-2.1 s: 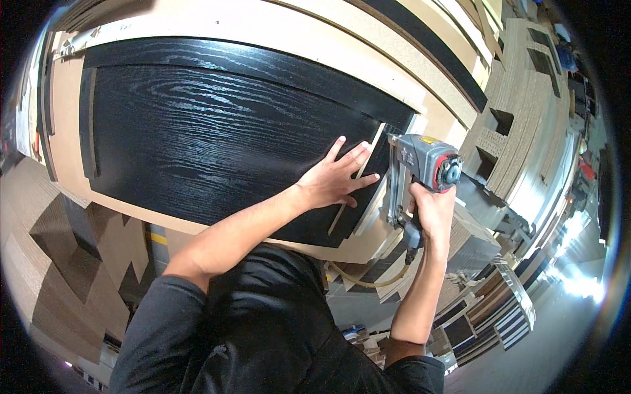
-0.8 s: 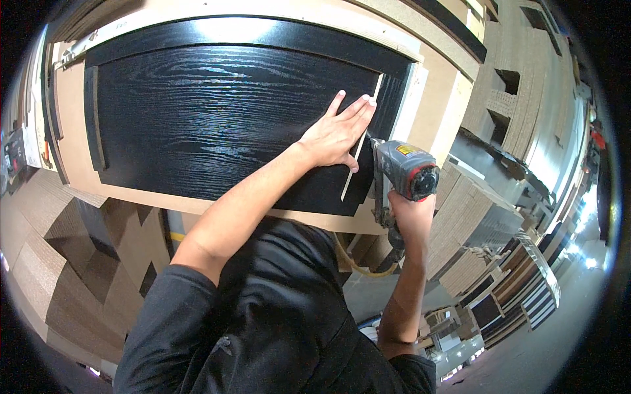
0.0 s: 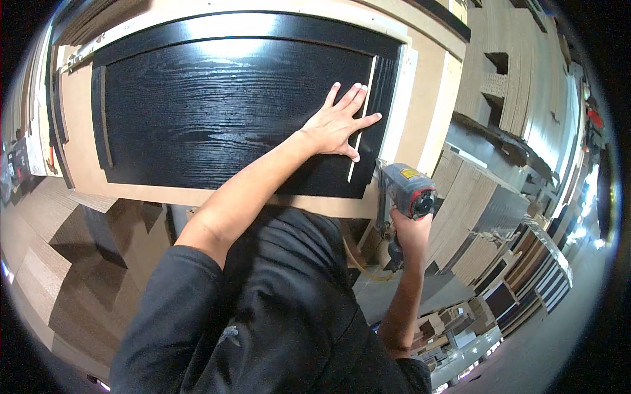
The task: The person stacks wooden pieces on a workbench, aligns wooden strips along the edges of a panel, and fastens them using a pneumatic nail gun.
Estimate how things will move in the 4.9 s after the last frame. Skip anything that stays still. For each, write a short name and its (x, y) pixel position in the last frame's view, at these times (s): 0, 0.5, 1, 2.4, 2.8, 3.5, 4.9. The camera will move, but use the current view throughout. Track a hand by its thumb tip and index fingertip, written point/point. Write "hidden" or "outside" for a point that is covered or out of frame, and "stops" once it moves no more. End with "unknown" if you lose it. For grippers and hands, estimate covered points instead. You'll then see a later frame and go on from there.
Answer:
grey pneumatic nail gun: (403, 199) (383, 215) (380, 215) (418, 185) (418, 176) (415, 187) (411, 196)
long black wooden strip: (432, 8) (432, 8) (432, 8) outside outside (214, 181) (217, 171)
right hand: (396, 209)/(404, 194) (373, 220)/(379, 208) (369, 219)/(376, 212) (397, 183)/(424, 183) (398, 172)/(424, 173) (414, 190)/(416, 191) (362, 178)/(373, 174)

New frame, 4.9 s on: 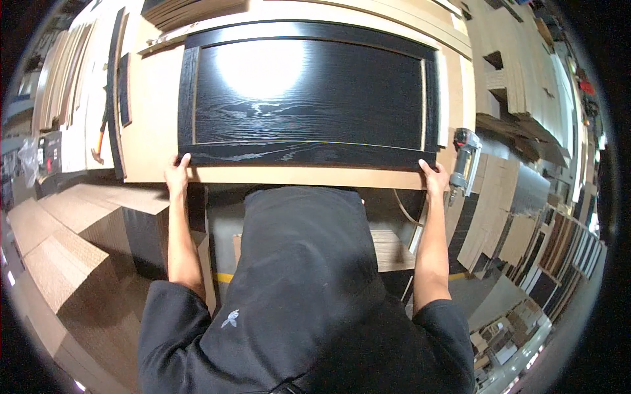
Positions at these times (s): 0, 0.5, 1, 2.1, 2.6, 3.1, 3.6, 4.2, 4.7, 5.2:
long black wooden strip: (306, 155) (305, 154) (286, 191) (295, 162) (297, 171) (297, 159) (313, 152) (308, 153) (301, 153) (303, 155)
left hand: (188, 156)/(184, 154) (187, 153)/(180, 152) (145, 210)/(157, 185) (342, 173)/(322, 160) (190, 168)/(173, 168) (193, 149)/(183, 149) (182, 152)/(178, 153) (186, 157)/(187, 157) (192, 153)/(189, 155) (191, 151)/(189, 152)
right hand: (420, 162)/(426, 160) (427, 161)/(433, 157) (433, 176)/(436, 166) (438, 177)/(434, 178) (429, 178)/(428, 180) (434, 170)/(431, 173) (426, 154)/(430, 151) (426, 153)/(431, 153) (431, 156)/(431, 158) (433, 158)/(432, 160)

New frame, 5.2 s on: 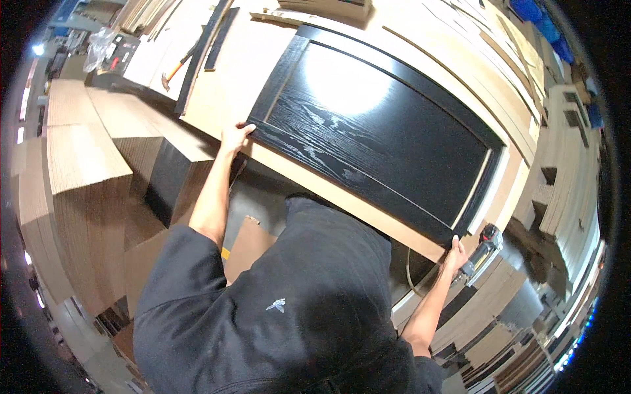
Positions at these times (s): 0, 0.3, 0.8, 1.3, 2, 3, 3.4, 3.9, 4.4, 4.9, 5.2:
grey pneumatic nail gun: (483, 248) (483, 248) (488, 241) (484, 264) (460, 260) (439, 248) (438, 243) (412, 230) (405, 221) (380, 211) (382, 213)
long black wooden strip: (350, 180) (350, 184) (366, 194) (364, 195) (363, 193) (355, 185) (350, 183) (347, 182) (352, 184) (343, 181) (344, 181)
left hand: (253, 126)/(250, 125) (320, 131)/(313, 109) (408, 227)/(422, 219) (406, 230)/(421, 221) (409, 231)/(423, 223) (386, 216)/(398, 195) (386, 215)/(398, 191) (358, 200)/(368, 178) (347, 193)/(360, 168) (331, 187)/(340, 165) (332, 187)/(341, 165)
right hand: (455, 235)/(454, 237) (446, 231)/(447, 236) (468, 242)/(484, 250) (469, 270)/(473, 266) (441, 273)/(448, 266) (424, 259)/(435, 252) (428, 256)/(431, 252) (403, 245)/(407, 244) (397, 239)/(402, 236) (372, 233)/(382, 229) (378, 234)/(380, 236)

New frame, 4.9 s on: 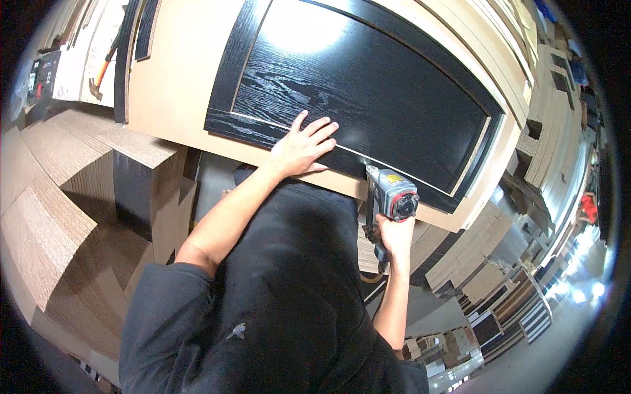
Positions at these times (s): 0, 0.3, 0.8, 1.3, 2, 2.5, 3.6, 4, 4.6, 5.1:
grey pneumatic nail gun: (389, 200) (390, 201) (367, 191) (349, 180) (304, 161) (248, 135) (423, 216) (476, 213) (486, 182) (486, 182)
long black wooden strip: (337, 160) (338, 160) (335, 157) (330, 157) (327, 156) (310, 151) (339, 155) (339, 157) stops
left hand: (324, 168)/(332, 142) (325, 168)/(333, 142) (299, 158)/(310, 128) (298, 159)/(309, 132) (231, 126)/(217, 108) (234, 124)/(230, 117) (226, 112)/(218, 110) (206, 109)/(200, 111) (217, 94)/(202, 94) (230, 83)/(207, 82)
right hand: (377, 215)/(385, 207) (382, 213)/(384, 214) (355, 207)/(366, 200) (336, 200)/(347, 190) (305, 186)/(312, 177) (256, 160)/(264, 154) (408, 227)/(413, 227) (469, 218)/(478, 212) (465, 190)/(472, 192) (434, 196)/(434, 203)

